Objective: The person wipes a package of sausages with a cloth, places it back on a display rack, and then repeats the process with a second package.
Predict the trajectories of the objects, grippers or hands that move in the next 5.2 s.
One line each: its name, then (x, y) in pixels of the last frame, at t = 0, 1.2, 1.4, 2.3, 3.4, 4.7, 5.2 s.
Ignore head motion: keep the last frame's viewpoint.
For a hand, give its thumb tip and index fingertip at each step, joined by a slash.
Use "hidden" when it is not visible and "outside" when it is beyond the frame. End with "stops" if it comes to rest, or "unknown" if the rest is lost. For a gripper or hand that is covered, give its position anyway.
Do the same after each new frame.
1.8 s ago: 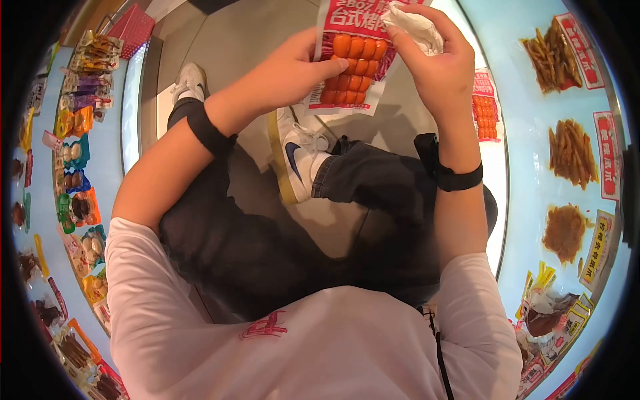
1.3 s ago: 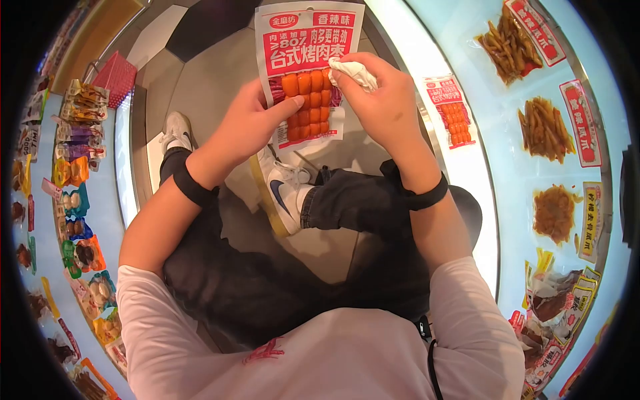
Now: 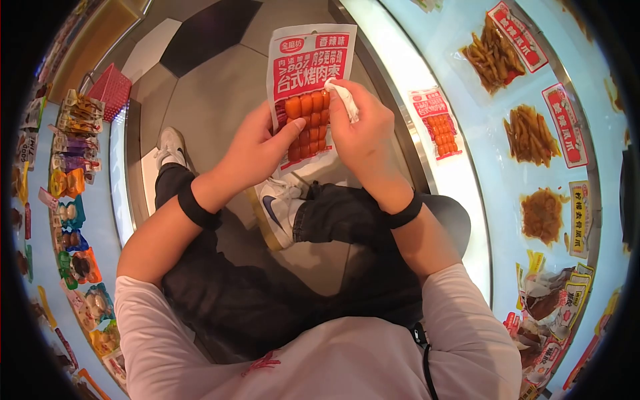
red and white sausage package: (310, 95) (308, 92) (275, 68) hidden (224, 128) (237, 123) (236, 134)
crumpled white cloth: (344, 99) (316, 113) (336, 110) (621, 228) (252, 146) (238, 169) (280, 130)
left hand: (303, 120)/(307, 103) (298, 128)/(307, 110) (254, 109)/(270, 84) unknown
right hand: (326, 104)/(330, 82) (309, 125)/(306, 96) (323, 110)/(321, 81) unknown

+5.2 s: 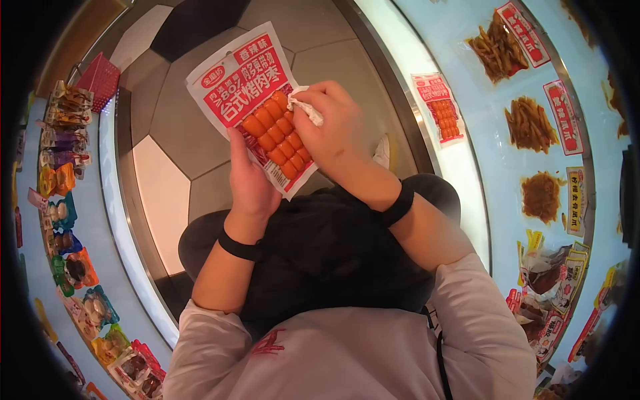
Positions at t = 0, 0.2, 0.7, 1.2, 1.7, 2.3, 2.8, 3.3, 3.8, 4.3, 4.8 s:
red and white sausage package: (259, 110) (248, 109) (263, 105) (258, 110) (258, 106) (258, 103) (254, 107) (258, 114) (286, 113) (275, 114) (285, 111)
crumpled white cloth: (306, 107) (279, 131) (266, 158) (305, 110) (275, 143) (270, 145) (274, 138) (307, 107) (300, 118) (304, 114) (284, 134)
left hand: (229, 125)/(269, 99) (225, 125)/(261, 99) (235, 124)/(272, 102) (228, 122)/(273, 97) (229, 124)/(272, 98) (228, 125)/(262, 102) (225, 125)/(263, 101) (225, 124)/(270, 98) (253, 123)/(293, 113) (242, 125)/(280, 112) (250, 129)/(283, 121)
right hand: (299, 111)/(298, 102) (278, 137)/(275, 124) (269, 156)/(268, 145) (295, 113)/(300, 105) (277, 142)/(281, 135) (276, 146)/(278, 138) (277, 141)/(280, 133) (300, 107)/(302, 102) (296, 120)/(295, 113) (300, 116)/(301, 110) (277, 138)/(277, 129)

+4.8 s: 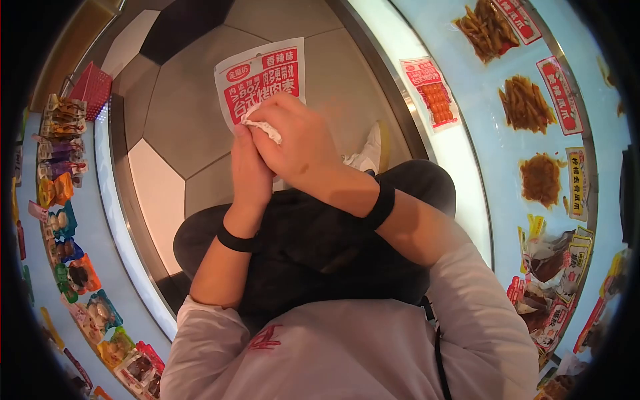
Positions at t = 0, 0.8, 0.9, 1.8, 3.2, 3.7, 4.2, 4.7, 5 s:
red and white sausage package: (265, 103) (261, 101) (258, 98) (258, 99) (265, 100) (242, 101) (241, 104) (236, 104) (229, 104)
crumpled white cloth: (262, 126) (288, 101) (266, 123) (265, 128) (272, 118) (288, 101) (252, 141) (278, 102) (285, 99)
left hand: (230, 124)/(264, 114) (243, 118)/(271, 108) (240, 123)/(256, 101) (234, 126)/(258, 107) (238, 119)/(273, 108) (219, 121)/(253, 99) (221, 123)/(250, 100) (217, 121)/(247, 97) (211, 120)/(244, 93)
right hand: (255, 130)/(255, 121) (280, 102)/(280, 94) (263, 119)/(260, 111) (256, 132)/(253, 123) (264, 119)/(265, 111) (276, 107)/(278, 101) (248, 142)/(248, 133) (263, 111)/(265, 103) (269, 110)/(272, 101)

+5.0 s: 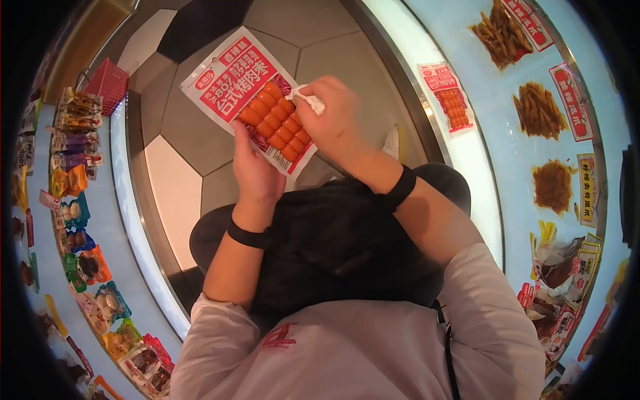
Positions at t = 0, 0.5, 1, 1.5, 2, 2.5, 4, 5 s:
red and white sausage package: (254, 102) (248, 100) (248, 101) (243, 98) (231, 98) (230, 103) outside outside
crumpled white cloth: (309, 100) (271, 149) (291, 117) (295, 119) (269, 148) (304, 109) hidden hidden
left hand: (236, 117)/(269, 92) (233, 119)/(265, 95) (227, 120)/(259, 92) (222, 120)/(250, 91) (212, 124)/(238, 94) (207, 124)/(232, 92) (231, 108)/(252, 96) (236, 109)/(260, 100)
right hand: (293, 110)/(296, 102) (267, 155)/(266, 147) (285, 125)/(282, 115) (286, 125)/(285, 117) (268, 155)/(267, 147) (296, 113)/(297, 105) outside/(435, 6) outside/(434, 6)

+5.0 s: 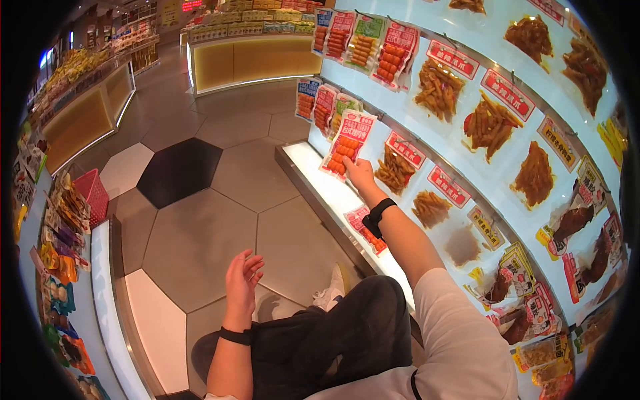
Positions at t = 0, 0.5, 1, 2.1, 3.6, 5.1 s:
red and white sausage package: (348, 144) (346, 144) (346, 145) (369, 139) stops
crumpled white cloth: hidden hidden hidden (358, 199) (367, 224) (338, 221)
red and white sausage package: (364, 229) (364, 229) (364, 229) (364, 229) (343, 210) (301, 204)
right hand: (343, 158)/(347, 170) (342, 156)/(345, 170) (343, 156)/(346, 170) (357, 179)/(357, 193) (362, 210)/(370, 211) (332, 201)/(335, 204)

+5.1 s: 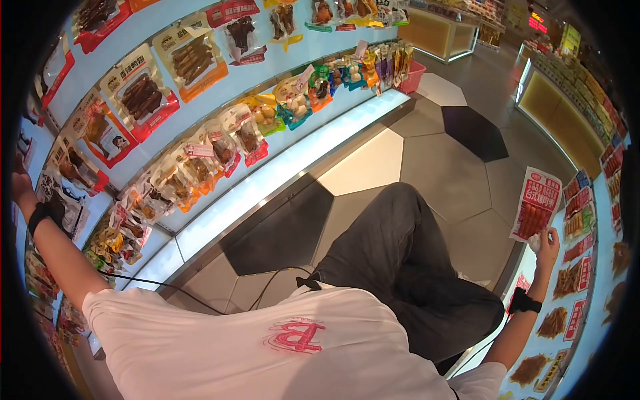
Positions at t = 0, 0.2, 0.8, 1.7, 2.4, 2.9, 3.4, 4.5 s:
crumpled white cloth: (534, 242) (532, 240) (533, 240) (527, 237) (496, 239) (520, 223) (493, 206) (510, 216)
red and white sausage package: (536, 206) (533, 205) (534, 204) (529, 201) (490, 198) (496, 197) (493, 212) (492, 211)
right hand: (544, 228)/(543, 233) (543, 225)/(540, 230) (542, 226)/(540, 230) (537, 220)/(535, 225) (506, 219)/(502, 222) (528, 218)/(523, 222) (488, 210)/(493, 203) (506, 223)/(510, 217)

